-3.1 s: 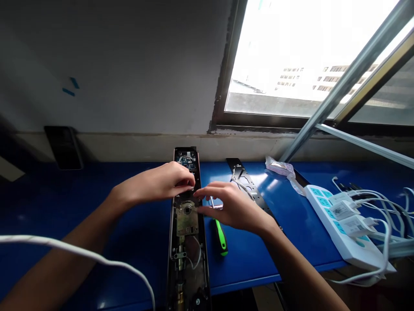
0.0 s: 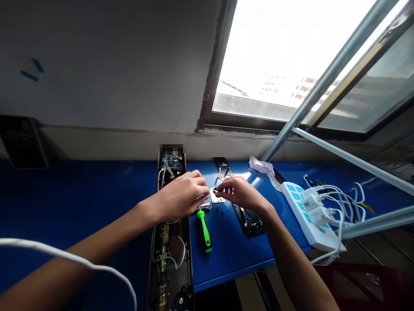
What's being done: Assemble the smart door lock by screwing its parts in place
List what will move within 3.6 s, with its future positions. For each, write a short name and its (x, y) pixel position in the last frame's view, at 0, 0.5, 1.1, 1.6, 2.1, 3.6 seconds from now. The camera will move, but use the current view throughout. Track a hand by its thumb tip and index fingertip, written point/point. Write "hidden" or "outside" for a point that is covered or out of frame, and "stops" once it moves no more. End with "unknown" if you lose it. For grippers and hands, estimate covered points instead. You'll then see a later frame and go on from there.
green and black screwdriver: (204, 227) (204, 227) (204, 227) (204, 219) (210, 170) (147, 221)
left hand: (208, 195)/(204, 201) (211, 202)/(208, 206) (207, 204)/(207, 206) (168, 205)/(176, 200) (163, 205)/(165, 183) (170, 216)/(175, 199)
right hand: (217, 195)/(216, 196) (216, 194)/(218, 193) (216, 193)/(215, 193) (205, 219)/(204, 214) (211, 178)/(211, 165) (154, 214)/(149, 202)

